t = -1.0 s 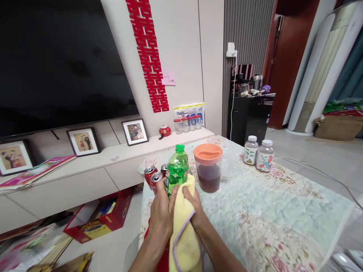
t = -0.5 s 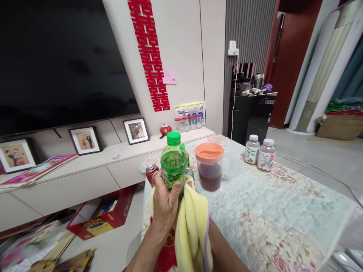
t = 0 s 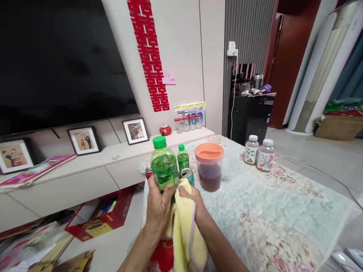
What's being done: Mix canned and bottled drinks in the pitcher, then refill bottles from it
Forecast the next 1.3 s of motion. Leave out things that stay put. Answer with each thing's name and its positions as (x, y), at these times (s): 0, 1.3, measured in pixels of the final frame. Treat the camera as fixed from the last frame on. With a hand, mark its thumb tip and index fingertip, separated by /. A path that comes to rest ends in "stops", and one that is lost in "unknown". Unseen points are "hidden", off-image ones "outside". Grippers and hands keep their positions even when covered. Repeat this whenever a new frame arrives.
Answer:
green tea bottle: (165, 172) (177, 206)
yellow cloth: (187, 230) (195, 231)
left hand: (172, 180)/(163, 173) (173, 197)/(181, 196)
right hand: (178, 186)/(175, 191) (183, 194)/(183, 172)

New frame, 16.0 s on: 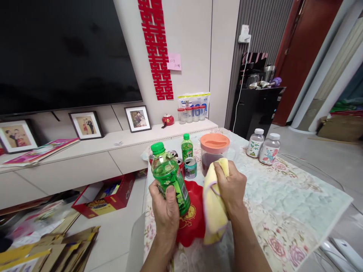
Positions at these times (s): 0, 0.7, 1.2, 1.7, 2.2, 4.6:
green tea bottle: (171, 181) (184, 193) (188, 197) (188, 196) (197, 201) (247, 144)
left hand: (169, 184)/(163, 179) (184, 195)/(178, 189) (189, 203)/(180, 194) (188, 202)/(180, 193) (197, 208)/(189, 194) unknown

